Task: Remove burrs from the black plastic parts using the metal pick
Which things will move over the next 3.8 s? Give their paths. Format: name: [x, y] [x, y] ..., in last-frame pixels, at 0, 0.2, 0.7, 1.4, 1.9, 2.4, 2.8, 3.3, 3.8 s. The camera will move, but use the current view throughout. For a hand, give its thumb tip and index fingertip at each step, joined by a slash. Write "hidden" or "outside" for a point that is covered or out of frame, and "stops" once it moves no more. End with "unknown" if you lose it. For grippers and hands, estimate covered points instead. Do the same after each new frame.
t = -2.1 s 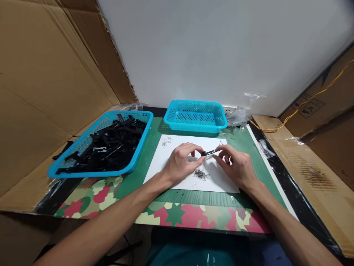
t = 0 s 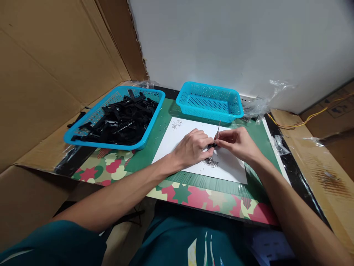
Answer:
black plastic part: [211, 146] [212, 146] [210, 146] [209, 130] [208, 113] [213, 110] hidden hidden hidden
thin metal pick: [218, 132] [218, 133] [218, 136] [228, 141] [219, 146] [214, 148] [215, 147] [215, 148] [222, 151]
left hand: [212, 147]/[210, 148] [212, 148]/[210, 148] [213, 148]/[210, 149] [209, 138]/[207, 134] [208, 114]/[210, 111] [214, 110]/[219, 110] [157, 100]/[157, 102] [153, 110]/[153, 116] [146, 92]/[150, 93]
right hand: [215, 142]/[217, 147] [216, 142]/[217, 149] [218, 143]/[215, 149] [228, 143]/[230, 148] [226, 145]/[226, 149] [217, 151]/[214, 155] [218, 152]/[213, 156] [218, 153]/[218, 158] [226, 144]/[226, 148]

